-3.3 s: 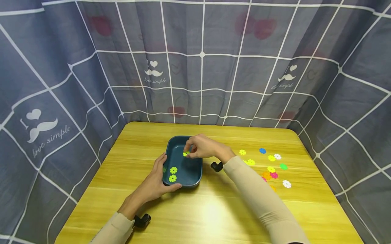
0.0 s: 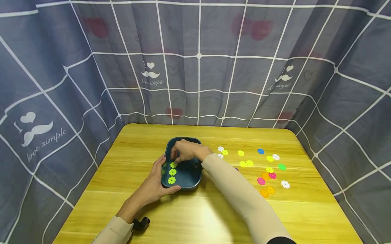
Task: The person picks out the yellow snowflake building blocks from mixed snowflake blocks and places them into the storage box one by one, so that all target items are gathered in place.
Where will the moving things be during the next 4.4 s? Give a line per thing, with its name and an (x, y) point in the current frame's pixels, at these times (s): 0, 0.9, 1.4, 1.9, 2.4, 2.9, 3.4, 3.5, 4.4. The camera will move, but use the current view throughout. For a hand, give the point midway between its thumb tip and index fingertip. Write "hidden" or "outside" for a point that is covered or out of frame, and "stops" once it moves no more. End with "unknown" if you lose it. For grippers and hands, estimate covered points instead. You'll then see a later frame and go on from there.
right hand: (171, 163) (173, 160) (177, 162) (184, 164) (191, 165) (198, 166) (205, 167) (207, 167) (221, 173)

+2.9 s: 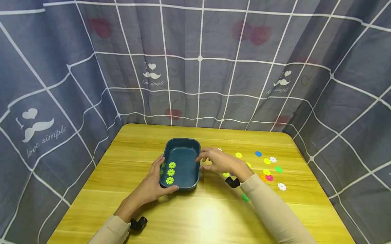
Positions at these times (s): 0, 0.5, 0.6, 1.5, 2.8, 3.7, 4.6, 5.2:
right hand: (197, 167) (204, 168) (206, 168) (219, 174) (222, 175) stops

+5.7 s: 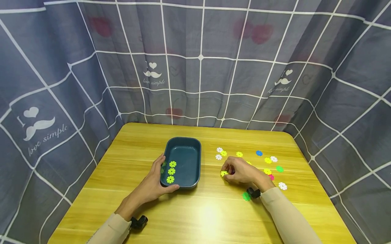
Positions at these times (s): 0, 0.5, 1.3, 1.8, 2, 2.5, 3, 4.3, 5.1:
yellow snowflake block: (224, 174) (222, 172) (218, 168) (214, 166) (213, 165) (209, 160) (205, 157) (194, 151) (189, 149)
right hand: (223, 176) (221, 175) (216, 171) (212, 169) (211, 168) (207, 162) (203, 159) (191, 153) (186, 151)

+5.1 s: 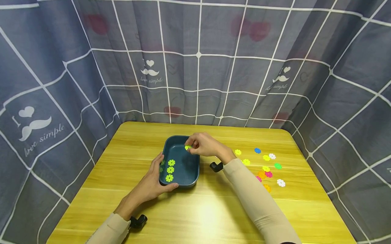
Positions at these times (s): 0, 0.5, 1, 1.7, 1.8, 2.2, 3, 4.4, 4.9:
yellow snowflake block: (188, 148) (184, 147) (182, 147) (178, 148) (177, 149) (174, 149) (173, 152) stops
right hand: (185, 150) (182, 150) (179, 150) (175, 150) (174, 151) (172, 151) stops

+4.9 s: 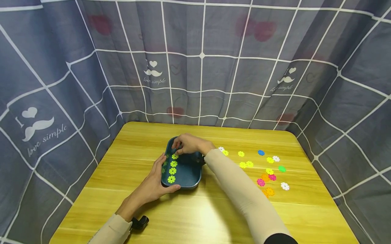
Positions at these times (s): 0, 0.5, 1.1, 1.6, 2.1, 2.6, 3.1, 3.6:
right hand: (172, 153) (175, 152) (186, 151) (197, 149) (207, 150) (217, 151) (223, 154) (224, 156)

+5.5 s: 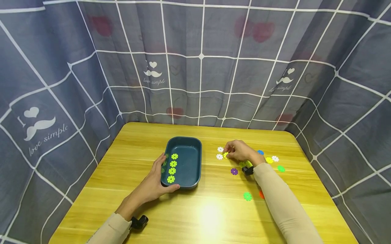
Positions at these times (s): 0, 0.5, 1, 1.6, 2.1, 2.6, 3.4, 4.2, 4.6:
yellow snowflake block: (226, 155) (226, 155) (224, 155) (220, 153) (216, 151) (212, 149) (203, 145) (193, 145) (189, 144)
right hand: (225, 156) (225, 155) (224, 154) (221, 152) (216, 151) (211, 148) (203, 145) (192, 144) (188, 144)

